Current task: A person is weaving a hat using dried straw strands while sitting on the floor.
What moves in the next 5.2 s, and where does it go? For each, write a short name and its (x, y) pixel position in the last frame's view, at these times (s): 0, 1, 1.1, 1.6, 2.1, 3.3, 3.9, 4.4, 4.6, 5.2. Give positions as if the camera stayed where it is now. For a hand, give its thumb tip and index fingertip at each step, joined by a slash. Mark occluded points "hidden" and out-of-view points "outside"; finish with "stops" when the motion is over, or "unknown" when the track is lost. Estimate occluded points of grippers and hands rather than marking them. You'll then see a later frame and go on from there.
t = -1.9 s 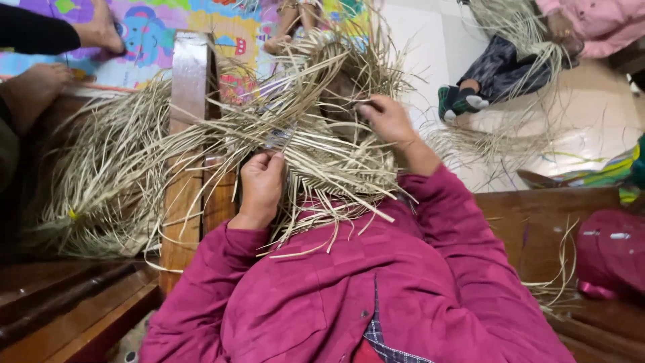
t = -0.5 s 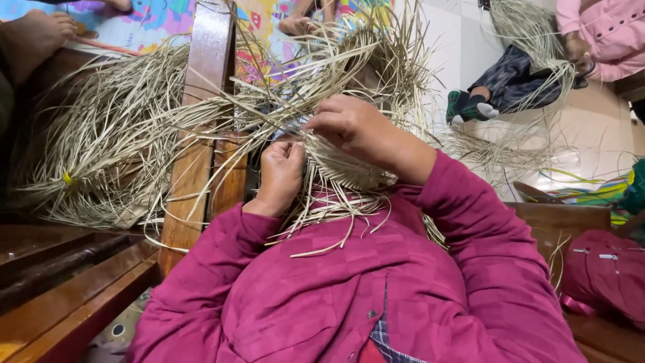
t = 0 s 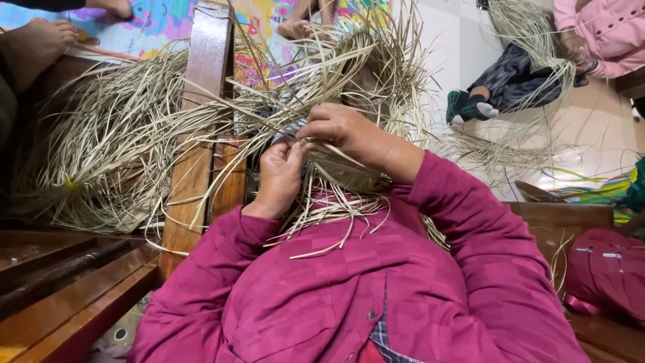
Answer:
left hand: (300, 143)/(306, 153) (298, 144)/(306, 148) (297, 144)/(304, 148) (299, 143)/(305, 142) (295, 138)/(299, 141) (296, 140)/(298, 141) (302, 132)/(301, 147) (294, 129)/(292, 145) (294, 129)/(293, 146) (297, 131)/(298, 149)
right hand: (306, 142)/(304, 138) (309, 150)/(313, 150) (305, 150)/(312, 150) (296, 135)/(304, 134) (308, 138)/(310, 145) (293, 136)/(290, 127) (317, 153)/(316, 148) (324, 149)/(320, 153) (341, 138)/(332, 139) (311, 122)/(318, 124)

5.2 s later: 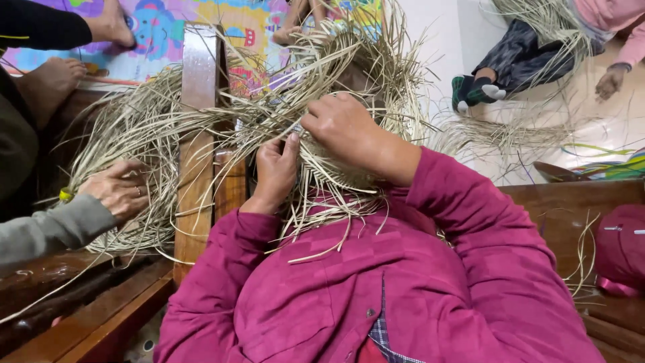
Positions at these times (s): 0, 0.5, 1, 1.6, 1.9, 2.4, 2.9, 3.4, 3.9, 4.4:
left hand: (295, 134)/(298, 152) (294, 140)/(296, 142) (293, 137)/(294, 144) (297, 127)/(296, 140) (292, 133)/(296, 137) (291, 130)/(289, 135) (290, 138)/(288, 142) (288, 137)/(288, 137) (292, 131)/(294, 139) (294, 130)/(292, 151)
right hand: (306, 124)/(314, 125) (280, 131)/(288, 133) (278, 78)/(282, 85) (297, 132)/(296, 129) (282, 130)/(283, 123) (305, 142)/(309, 137) (294, 149)/(268, 159) (338, 137)/(340, 139) (315, 142)/(311, 135) (315, 133)/(305, 129)

